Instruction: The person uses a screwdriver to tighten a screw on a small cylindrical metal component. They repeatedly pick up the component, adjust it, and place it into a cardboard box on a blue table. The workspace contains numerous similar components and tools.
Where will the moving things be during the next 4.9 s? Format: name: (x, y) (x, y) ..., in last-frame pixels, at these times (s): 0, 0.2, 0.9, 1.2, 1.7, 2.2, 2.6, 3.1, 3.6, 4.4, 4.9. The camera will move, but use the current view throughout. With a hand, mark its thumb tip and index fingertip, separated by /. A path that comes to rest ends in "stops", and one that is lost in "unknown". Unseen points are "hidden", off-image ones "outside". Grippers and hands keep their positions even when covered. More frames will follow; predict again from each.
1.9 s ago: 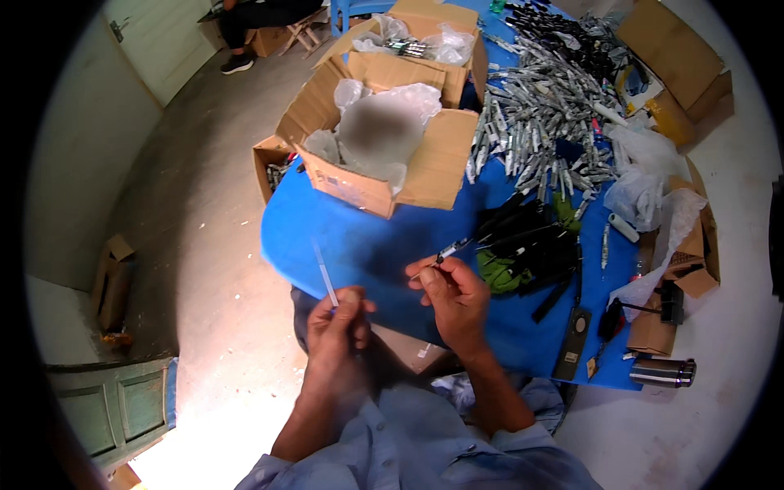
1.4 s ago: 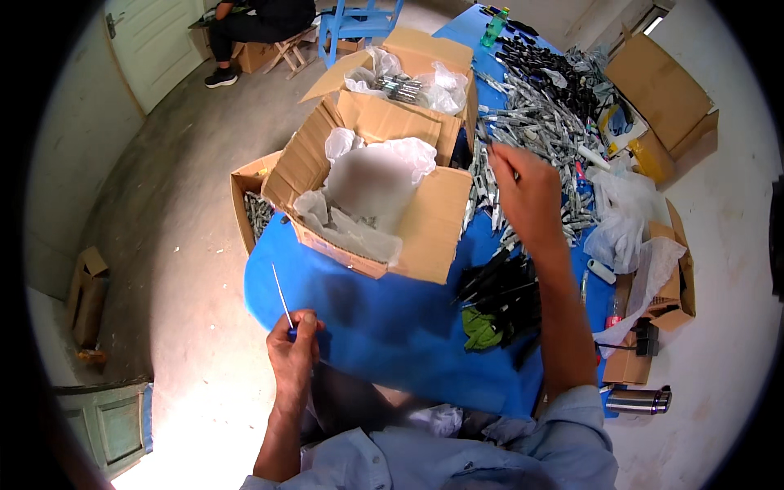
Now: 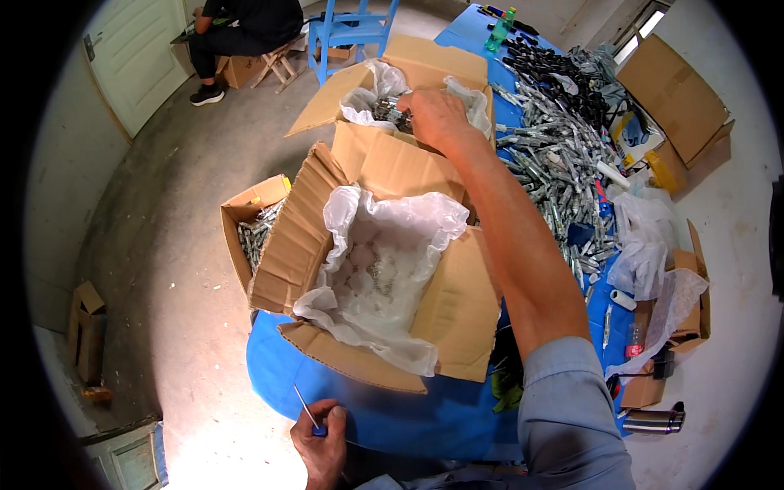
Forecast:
blue-handled screwdriver: (314, 423) (316, 424) (312, 405) (306, 397) (299, 388) (315, 412) (388, 473) (369, 488) (310, 481) (299, 482) (313, 478)
black and silver cylindrical component: hidden hidden hidden hidden (533, 363) (523, 371) (419, 464) (387, 478) outside (362, 485) (403, 474)
black plastic sleeve: hidden hidden hidden hidden hidden (508, 363) (410, 459) (374, 470) (338, 478) (338, 489) (358, 469)
left hand: (338, 409)/(331, 404) (340, 410)/(333, 404) (333, 401)/(329, 393) (330, 389)/(326, 383) (326, 384)/(323, 378) (346, 407)/(341, 398) (427, 481)/(413, 454) (390, 485)/(359, 464) (330, 480)/(331, 466) (318, 480)/(317, 475) (337, 475)/(337, 473)
right hand: (419, 119)/(405, 115) (418, 120)/(398, 117) (486, 130)/(490, 101) (566, 343)/(574, 343) (546, 367)/(544, 358) (534, 380)/(531, 372) (425, 477)/(411, 468) outside/(387, 476) outside/(363, 485) outside outside/(373, 469)

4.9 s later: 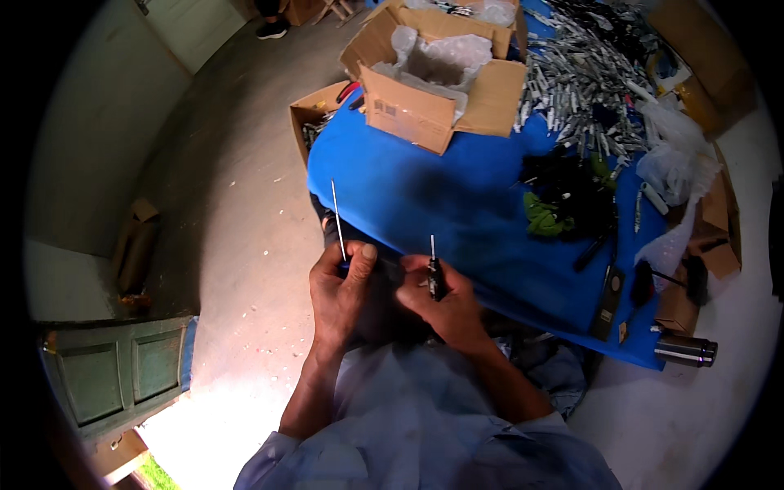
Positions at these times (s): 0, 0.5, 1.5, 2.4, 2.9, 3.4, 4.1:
blue-handled screwdriver: (343, 255) (378, 260) (403, 280) (402, 279) (398, 265) (392, 262) (389, 263)
black and silver cylindrical component: (435, 277) (542, 269) (567, 286) (459, 215) (449, 213) (444, 217) (440, 215)
black plastic sleeve: (391, 258) (510, 240) hidden hidden hidden hidden hidden
left hand: (369, 247)/(369, 258) (399, 252)/(400, 258) (403, 264)/(414, 262) (404, 306)/(394, 266) (394, 296)/(392, 262) (384, 295)/(391, 262) (381, 291)/(391, 262)
right hand: (403, 291)/(406, 267) (518, 262)/(520, 249) (580, 269)/(570, 248) (462, 197)/(436, 185) (455, 193)/(427, 186) (447, 204)/(424, 200) (445, 207)/(423, 204)

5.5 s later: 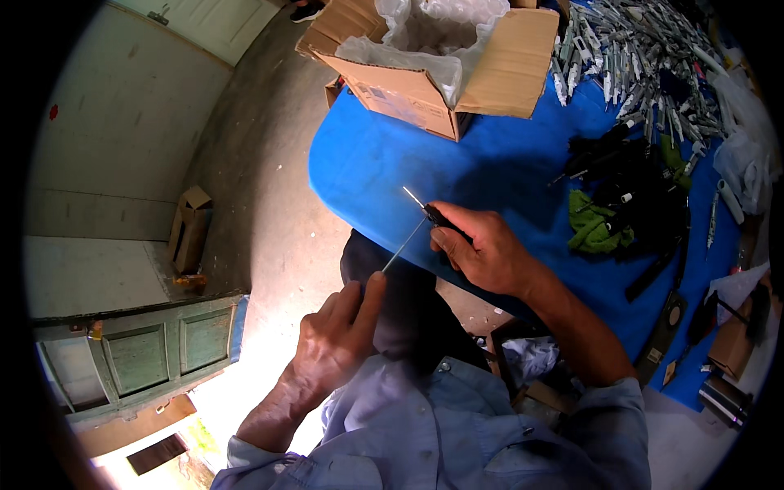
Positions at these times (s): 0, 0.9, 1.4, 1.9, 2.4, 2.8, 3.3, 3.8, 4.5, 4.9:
blue-handled screwdriver: (381, 273) (368, 274) (364, 277) (365, 272) (362, 275) (366, 274) (363, 275) (358, 281) (362, 275) (359, 274)
left hand: (355, 316)/(376, 273) (358, 298)/(352, 268) (351, 279)/(356, 274) (354, 294)/(355, 278) (353, 290)/(349, 276) (354, 295)/(355, 279) (358, 294)/(350, 273) (341, 276)/(353, 271) (342, 290)/(349, 272) (349, 292)/(347, 268)
right hand: (436, 237)/(432, 225) (437, 232)/(429, 214) (437, 234)/(428, 214) (442, 235)/(430, 207) (443, 239)/(426, 210) (441, 237)/(428, 211) (442, 237)/(430, 217) (442, 243)/(433, 231) (444, 240)/(430, 223) (442, 235)/(427, 213)

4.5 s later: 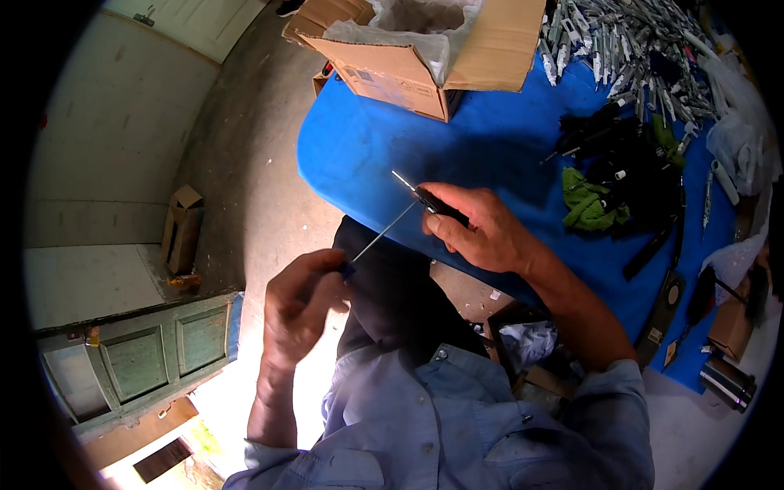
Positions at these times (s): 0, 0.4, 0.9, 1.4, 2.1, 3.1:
left hand: (334, 277)/(340, 259) (340, 278)/(337, 255) (336, 273)/(340, 261) (342, 281)/(334, 259) (347, 278)/(340, 253) (348, 285)/(341, 264)
right hand: (435, 221)/(421, 205) (433, 216)/(417, 196) (441, 205)/(417, 194) (438, 199)/(415, 189) (439, 202)/(417, 196) (439, 202)/(417, 202)

